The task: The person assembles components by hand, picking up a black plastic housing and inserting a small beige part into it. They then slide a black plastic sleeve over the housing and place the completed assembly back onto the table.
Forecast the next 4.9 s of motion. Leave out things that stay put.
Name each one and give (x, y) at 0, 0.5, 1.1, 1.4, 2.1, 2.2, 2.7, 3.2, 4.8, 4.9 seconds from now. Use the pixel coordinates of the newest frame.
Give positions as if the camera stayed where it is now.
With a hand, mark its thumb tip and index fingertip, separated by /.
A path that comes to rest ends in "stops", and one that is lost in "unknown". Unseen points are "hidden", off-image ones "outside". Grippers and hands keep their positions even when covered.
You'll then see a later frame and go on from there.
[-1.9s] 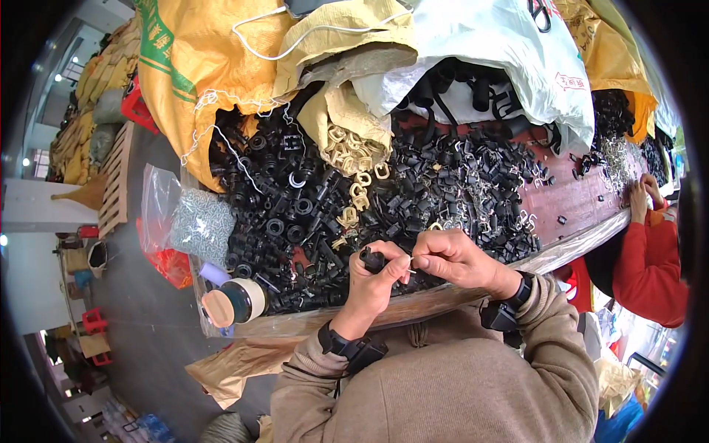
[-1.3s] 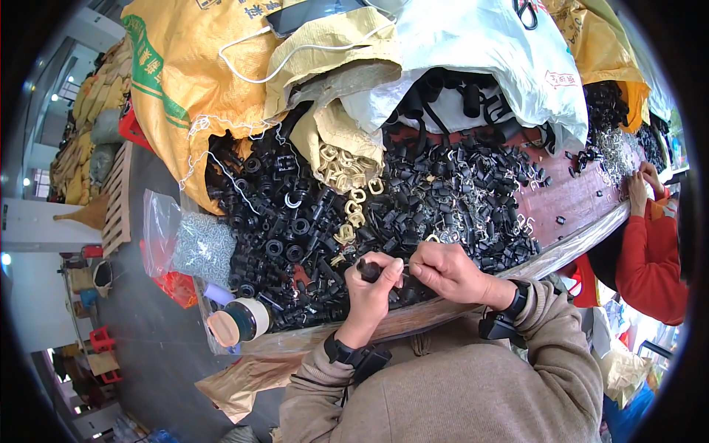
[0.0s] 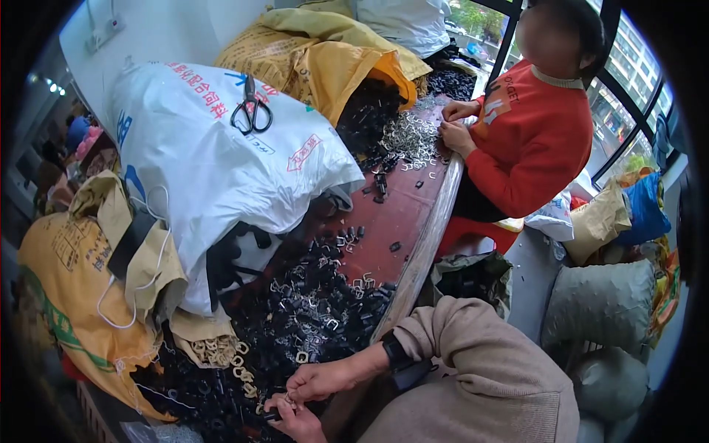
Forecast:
black plastic housing: (271, 414) (278, 409) (276, 407) (280, 409) (278, 411) (278, 409) (281, 408) (290, 407) (288, 401) (288, 401)
left hand: (277, 400)/(279, 404) (287, 397)/(287, 391) (283, 390)/(287, 395) (292, 394)/(293, 400) (292, 399)/(294, 401) (293, 399)/(295, 400) (302, 399)/(304, 398) (309, 399)/(302, 398) (302, 387)/(301, 387) (302, 387)/(301, 387)
right hand: (290, 399)/(303, 404) (290, 395)/(301, 394) (295, 394)/(303, 389) (295, 391)/(303, 386) (302, 398)/(306, 391) (302, 398)/(306, 391) (302, 402)/(300, 396) (311, 399)/(311, 394) (307, 384)/(298, 380) (307, 384)/(298, 381)

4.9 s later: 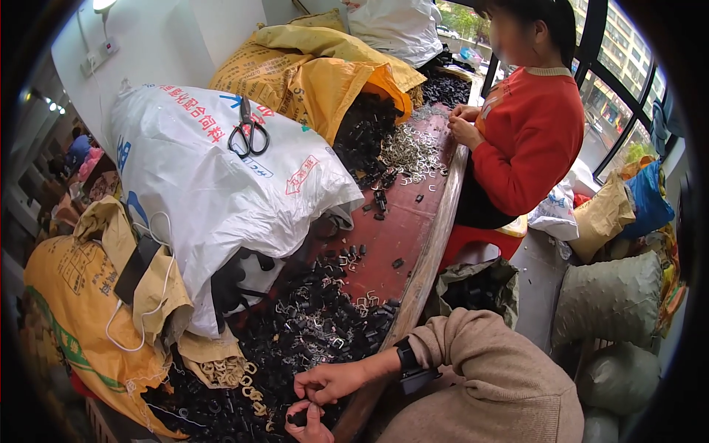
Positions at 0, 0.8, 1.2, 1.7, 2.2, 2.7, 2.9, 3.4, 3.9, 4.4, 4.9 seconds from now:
black plastic housing: (298, 418) (296, 420) (309, 400) (323, 397) (329, 395) (330, 394) (330, 393) (320, 404) (305, 406) stops
left hand: (311, 404)/(310, 404) (305, 408)/(303, 409) (296, 404)/(303, 388) (309, 403)/(321, 387) (328, 403)/(334, 389) (330, 403)/(334, 392) (328, 404)/(332, 393) (319, 410)/(323, 401) (300, 416)/(303, 399) stops
right hand: (316, 401)/(307, 398) (311, 404)/(313, 402) (321, 391)/(323, 387) (335, 399)/(324, 397) (345, 402)/(335, 399) (338, 398)/(333, 396) (331, 378)/(323, 374) (310, 370)/(306, 363) (325, 392)/(318, 383) (328, 402)/(320, 397) (323, 392)/(325, 388)

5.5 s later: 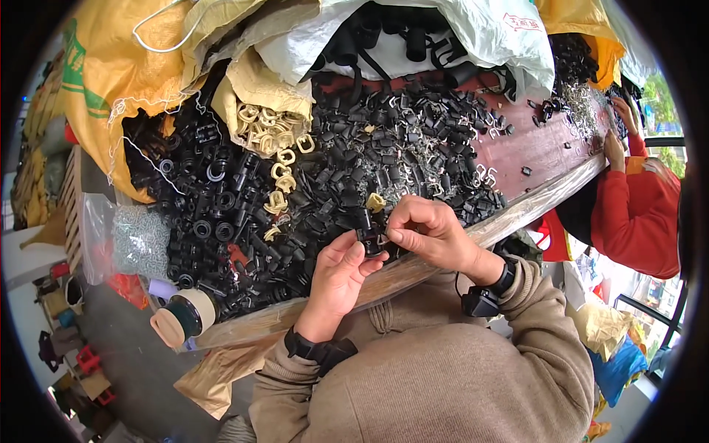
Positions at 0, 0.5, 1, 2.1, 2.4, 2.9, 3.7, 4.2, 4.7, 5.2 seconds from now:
black plastic housing: (368, 231) (375, 236) (370, 236) (372, 241) (365, 242) (323, 238) (339, 225) (352, 237) (338, 245) (345, 239)
beige plastic ring: (376, 203) (376, 203) (376, 203) (372, 258) (365, 259) (328, 250) (346, 236) (347, 240) (341, 254) (341, 249)
black plastic sleeve: (415, 45) (415, 45) (415, 45) (415, 45) (415, 45) (415, 45) (415, 45) (415, 45) (415, 45) (439, 50)
left hand: (356, 244)/(371, 229) (364, 251)/(377, 233) (365, 253)/(373, 237) (358, 258)/(369, 240) (357, 259)/(367, 245) (321, 255)/(329, 241) (342, 246)/(341, 228) (342, 245)/(355, 227) (331, 254)/(349, 239) (334, 250)/(342, 232)
right hand: (393, 235)/(396, 233) (392, 248)/(394, 244) (387, 256)/(388, 245) (380, 255)/(383, 246) (374, 252)/(381, 238) (359, 220)/(356, 211) (357, 250)/(367, 251) (356, 253)/(358, 235) (400, 109)/(402, 85) (444, 57)/(446, 32)

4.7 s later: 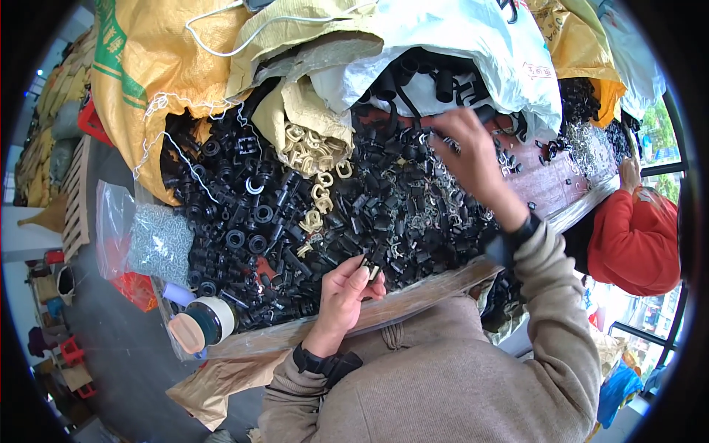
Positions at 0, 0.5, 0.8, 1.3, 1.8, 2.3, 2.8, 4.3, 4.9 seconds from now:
black plastic housing: (369, 264) (375, 259) (386, 260) (401, 284) (403, 280) (410, 284) (422, 283) hidden hidden
beige plastic ring: (372, 272) (372, 268) (380, 268) (401, 285) (400, 276) hidden hidden hidden hidden
black plastic sleeve: (444, 86) (468, 94) (486, 198) (433, 291) (426, 284) (431, 293) (441, 294) hidden hidden
black plastic housing: hidden hidden hidden hidden hidden hidden hidden (301, 273) (341, 275)
left hand: (363, 272)/(378, 259) (366, 268)/(372, 253) (373, 268)/(380, 252) (404, 290)/(404, 274) (404, 281)/(405, 265) (412, 286)/(402, 254) (420, 294)/(405, 249) (303, 276)/(299, 265) (359, 274)/(367, 253)
right hand: (434, 146)/(438, 124) (472, 100)/(476, 77) (498, 181)/(477, 166) (433, 267)/(414, 268) (427, 251)/(409, 260) (451, 314)/(400, 269) (462, 295)/(409, 261) (404, 235)/(405, 228) (402, 235)/(405, 231)

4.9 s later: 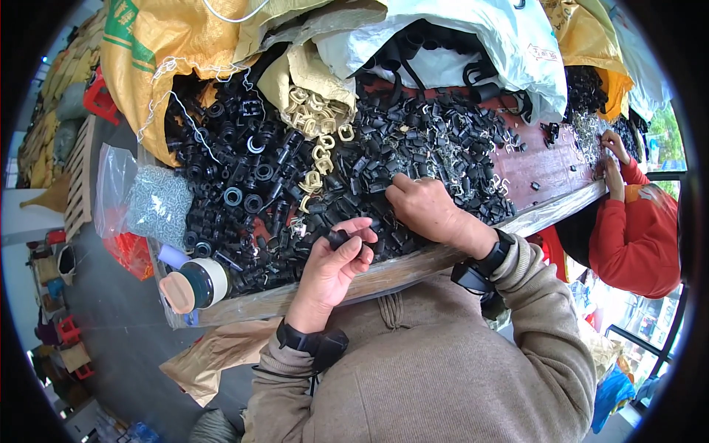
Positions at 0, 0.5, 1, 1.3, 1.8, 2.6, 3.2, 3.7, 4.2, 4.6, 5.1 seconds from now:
black plastic housing: (337, 239) (379, 224) (376, 221) (380, 226) (394, 229) (411, 233) (408, 228) (403, 239) (398, 235) (391, 231) (384, 229)
left hand: (355, 237)/(364, 218) (400, 227)/(394, 213) (400, 223)/(398, 224) (399, 224)/(399, 229) (393, 221)/(408, 218) (403, 238)/(415, 229) (387, 234)/(402, 228) (393, 238)/(407, 236) (382, 235)/(398, 230) (376, 237)/(394, 231) (368, 234)/(386, 228)
right hand: (401, 204)/(404, 200) (407, 205)/(404, 208) (408, 227)/(408, 223) (411, 233)/(414, 228) (420, 232)/(423, 228) (420, 252)/(420, 244) (413, 254)/(409, 237) (412, 271)/(400, 245) (407, 274)/(397, 240) (427, 180)/(431, 161) (441, 142)/(446, 143)

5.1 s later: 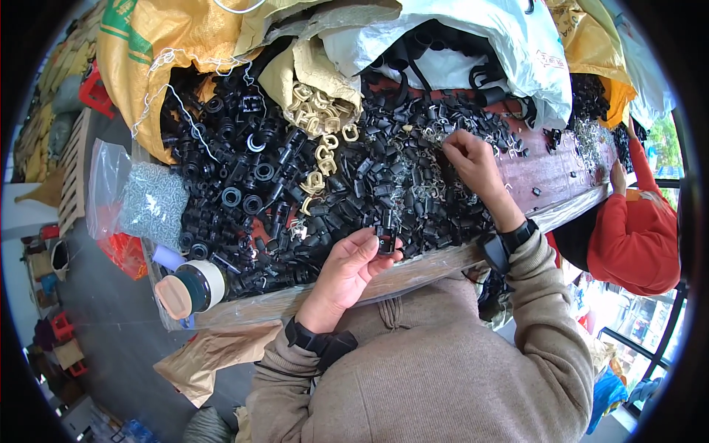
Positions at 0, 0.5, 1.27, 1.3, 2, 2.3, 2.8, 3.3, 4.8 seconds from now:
black plastic housing: (387, 234) (389, 223) (395, 224) (395, 224) (388, 224) (395, 227) (401, 233) (394, 230) (401, 224)
U-shaped metal clip: hidden (439, 173) (411, 226) (409, 226) (404, 231) (407, 234) hidden hidden hidden
left hand: (371, 238)/(388, 232) (376, 228)/(394, 222) (379, 230)/(399, 219) (379, 231)/(398, 220) (370, 228)/(391, 222) (382, 234)/(397, 227) (390, 243)/(401, 234) (386, 251)/(396, 241) (395, 239)/(402, 217)
right hand: (446, 145)/(450, 146) (447, 163)/(447, 173) (416, 218)/(421, 222) (416, 219)/(421, 222) (412, 230)/(416, 229) (415, 229)/(418, 230) (413, 244)/(419, 240) (405, 251)/(411, 237) (429, 245)/(426, 230)

